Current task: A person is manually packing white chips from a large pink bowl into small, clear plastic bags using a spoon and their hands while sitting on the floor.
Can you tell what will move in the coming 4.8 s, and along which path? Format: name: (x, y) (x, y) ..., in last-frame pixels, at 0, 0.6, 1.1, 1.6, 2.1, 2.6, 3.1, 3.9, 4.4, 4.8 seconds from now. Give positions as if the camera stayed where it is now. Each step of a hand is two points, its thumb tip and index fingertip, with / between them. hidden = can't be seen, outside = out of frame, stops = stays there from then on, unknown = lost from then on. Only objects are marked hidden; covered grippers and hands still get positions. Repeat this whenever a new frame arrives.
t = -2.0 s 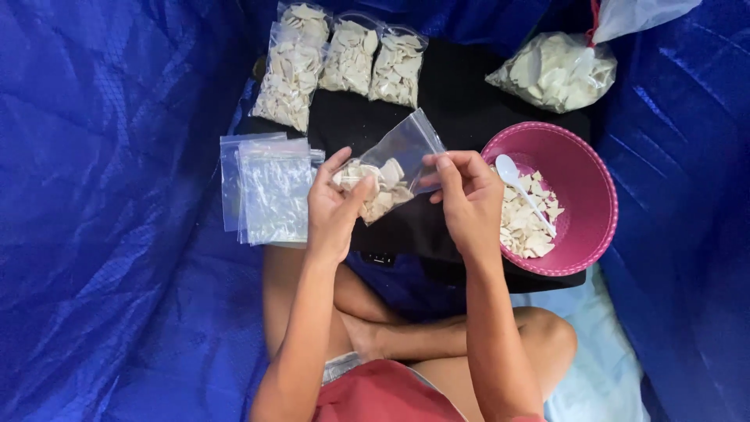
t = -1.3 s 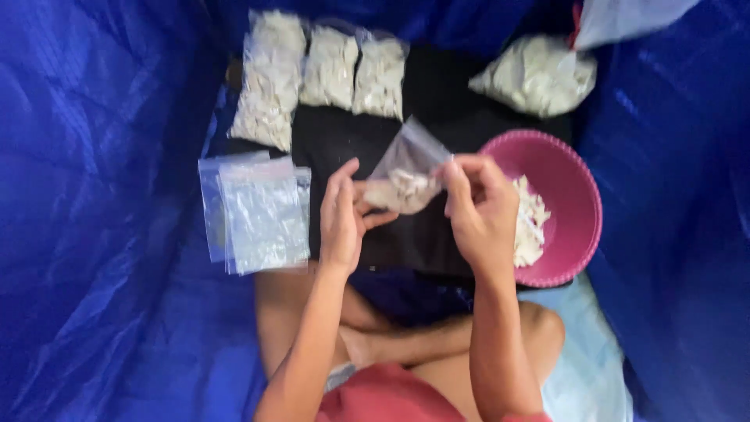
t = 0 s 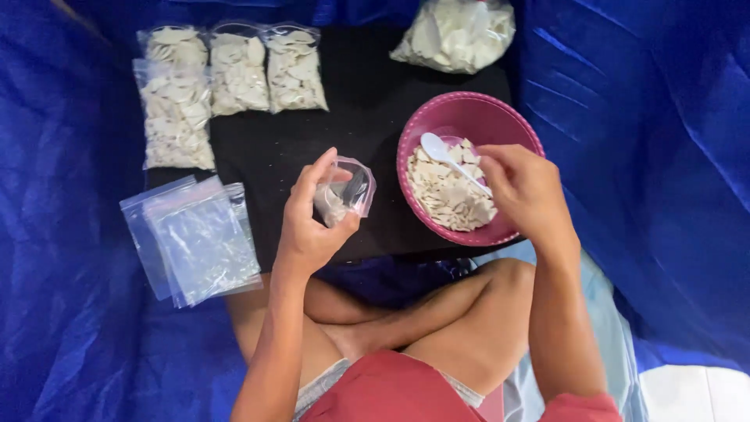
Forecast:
clear zip bag partly filled with white chips: (343, 192) (368, 194) (366, 198) (364, 199) (369, 194) (369, 190) (362, 181) (314, 206) (321, 195) (327, 189)
white plastic spoon: (450, 159) (444, 152) (470, 185) (471, 168) (474, 175) (454, 156) (495, 195) stops
left hand: (357, 213)/(334, 151) (383, 219)/(365, 157) (384, 223)/(362, 160) (383, 223)/(357, 162) (388, 221)/(357, 155) (387, 217)/(357, 150) (386, 215)/(339, 144) (286, 207)/(250, 190) (292, 205)/(275, 184) (329, 221)/(318, 205)
right hand: (487, 161)/(477, 154) (465, 169)/(466, 169) (481, 200)/(475, 201) (487, 183)/(479, 176) (503, 186)/(491, 183) (491, 176)/(484, 157) (379, 192)/(375, 191) (356, 205)/(352, 216) (372, 172)/(361, 183) (354, 159)/(348, 163)

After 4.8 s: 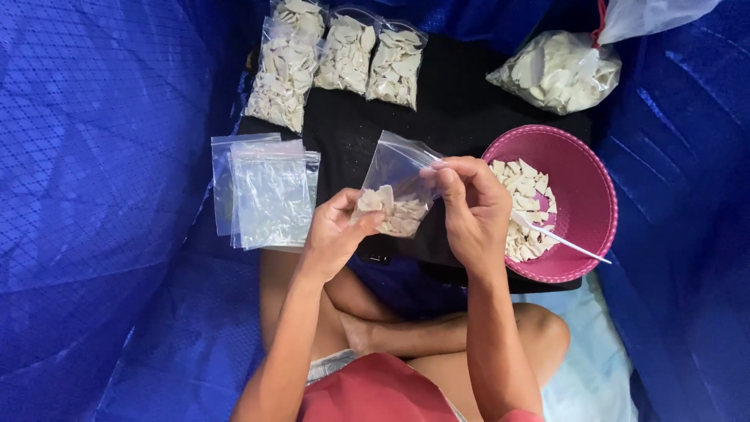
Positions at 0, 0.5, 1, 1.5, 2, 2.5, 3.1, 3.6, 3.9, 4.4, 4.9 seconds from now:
clear zip bag partly filled with white chips: (398, 188) (417, 198) (423, 222) (433, 217) (423, 209) (425, 209) (426, 206) (427, 208) stops
white plastic spoon: (555, 237) (555, 237) (555, 237) (555, 237) (523, 242) (517, 240) (530, 232) (517, 199) (564, 226) (523, 225) (554, 219)
left hand: (386, 218)/(379, 200) (393, 201)/(390, 179) (400, 181)/(394, 158) (400, 183)/(398, 161) (400, 176)/(399, 156) (402, 176)/(402, 157) (404, 176)/(403, 157) (404, 177)/(404, 159) stops
right hand: (441, 168)/(432, 169) (479, 208)/(470, 212) (464, 242)/(459, 210) (471, 240)/(476, 198) (546, 250)/(546, 245) (531, 244)/(528, 251) (541, 231)/(532, 232) (528, 212)/(519, 206) (596, 236)/(592, 237) (533, 232)/(523, 227) (576, 228)/(568, 223)

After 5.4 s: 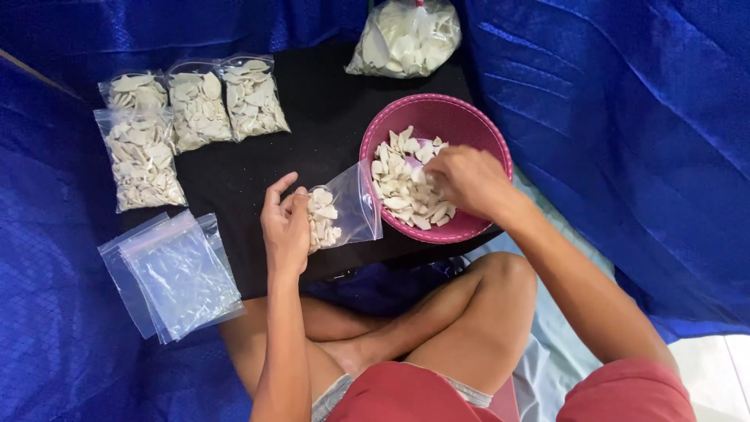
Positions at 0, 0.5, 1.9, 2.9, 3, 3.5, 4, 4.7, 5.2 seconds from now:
clear zip bag partly filled with white chips: (341, 209) (342, 209) (343, 210) (339, 199) (338, 196) (330, 214) (316, 184) (276, 230) (260, 226)
white plastic spoon: (422, 173) (428, 178) (391, 188) (473, 174) (468, 154) stops
left hand: (301, 193)/(296, 175) (302, 192)/(298, 174) (298, 193)/(294, 175) (295, 192)/(286, 174) (294, 191)/(285, 173) (334, 235)/(325, 210) (310, 237)/(292, 208) (253, 225)/(254, 231) (222, 228)/(216, 207)
right hand: (439, 177)/(432, 178) (450, 179)/(438, 178) (411, 177)/(410, 183) (433, 167)/(432, 154) (392, 203)/(391, 172) (340, 182)/(335, 181) (304, 203)/(307, 157) (320, 196)/(313, 179) (303, 219)/(298, 213)

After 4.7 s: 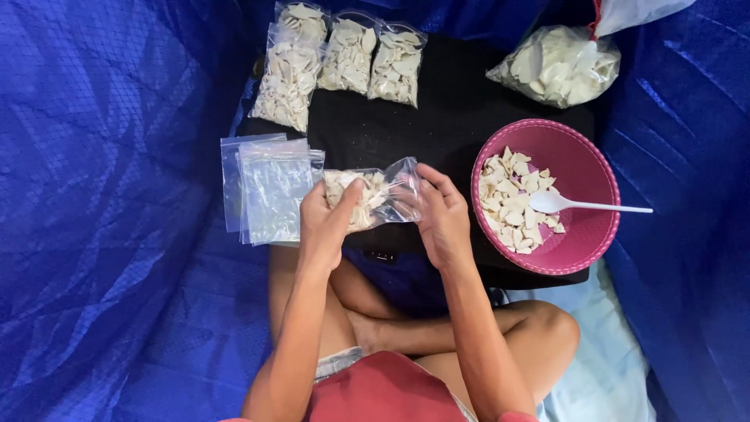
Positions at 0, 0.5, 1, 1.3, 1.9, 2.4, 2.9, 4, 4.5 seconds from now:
clear zip bag partly filled with white chips: (370, 196) (371, 185) (391, 183) (404, 174) (418, 186) (427, 200) (430, 200) (388, 186) (389, 191)
white plastic spoon: (581, 205) (581, 205) (581, 205) (581, 205) (572, 212) (553, 192) (598, 212) (469, 196) (523, 186)
pink plastic bowl: (545, 196) (545, 196) (545, 196) (545, 196) (545, 196) (545, 196) (545, 196) (483, 192) (480, 191)
left hand: (357, 182)/(351, 188) (343, 172)/(341, 151) (373, 191)/(345, 152) (388, 200)/(348, 159) (389, 184)/(365, 151) (398, 185)/(391, 155) (402, 184)/(392, 154) (362, 172)/(352, 147) (361, 180)/(352, 150)
right hand: (424, 185)/(421, 167) (410, 197)/(407, 190) (430, 180)/(415, 181) (436, 163)/(440, 177) (578, 209)/(565, 196) (575, 205)/(568, 202) (616, 222)/(612, 222) (533, 202)/(538, 197) (540, 184)/(544, 186)

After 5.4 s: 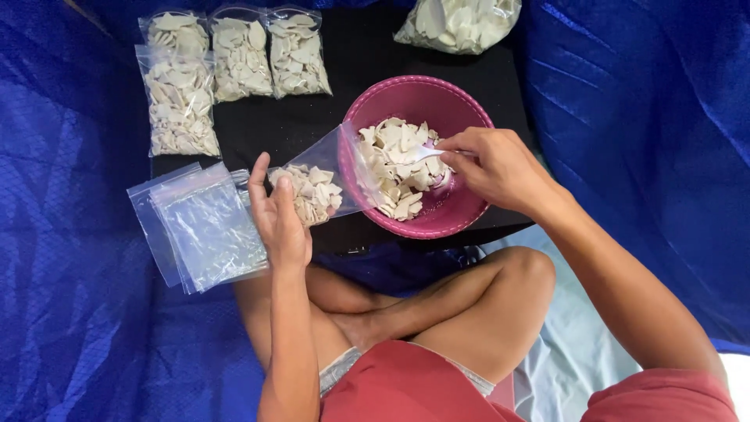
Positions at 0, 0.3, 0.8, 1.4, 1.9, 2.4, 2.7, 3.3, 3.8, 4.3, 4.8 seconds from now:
white plastic spoon: (428, 152) (434, 139) (417, 163) (369, 139) (425, 108) (476, 125) (433, 174) (430, 153) (409, 178) (435, 171) (407, 173)
left hand: (285, 180)/(265, 154) (289, 181)/(266, 155) (292, 181)/(272, 154) (295, 177)/(273, 149) (291, 181)/(272, 152) (290, 180)/(269, 152) (289, 178)/(267, 152) (284, 177)/(265, 150) (280, 177)/(263, 149) (270, 178)/(261, 152) (267, 180)/(257, 155)
right hand: (447, 155)/(437, 152) (457, 147)/(444, 140) (434, 161)/(425, 161) (397, 140)/(405, 143) (451, 110)/(443, 105) (508, 125)/(503, 129) (453, 175)/(447, 180) (459, 161)/(446, 157) (416, 185)/(405, 184) (457, 170)/(444, 173) (422, 175)/(412, 177)

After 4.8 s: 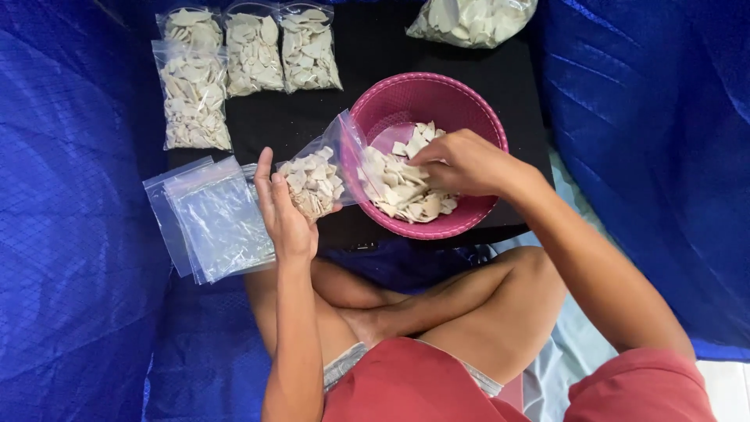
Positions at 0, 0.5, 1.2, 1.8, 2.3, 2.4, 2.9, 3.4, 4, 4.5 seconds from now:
white plastic spoon: (412, 168) (469, 149) (419, 164) (420, 142) (419, 137) (415, 140) (390, 127) (406, 160) (434, 162) (421, 134)
left hand: (274, 174)/(264, 149) (275, 175)/(264, 146) (277, 175)/(264, 145) (284, 174)/(269, 148) (285, 174)/(271, 145) (289, 174)/(273, 144) (284, 175)/(276, 147) stops
right hand: (429, 171)/(418, 173) (492, 142)/(493, 148) (446, 170)/(429, 166) (453, 146)/(435, 141) (447, 139)/(432, 137) (439, 142)/(426, 139) (435, 146)/(411, 125) (429, 159)/(417, 164) (467, 160)/(453, 160) (452, 133)/(434, 131)

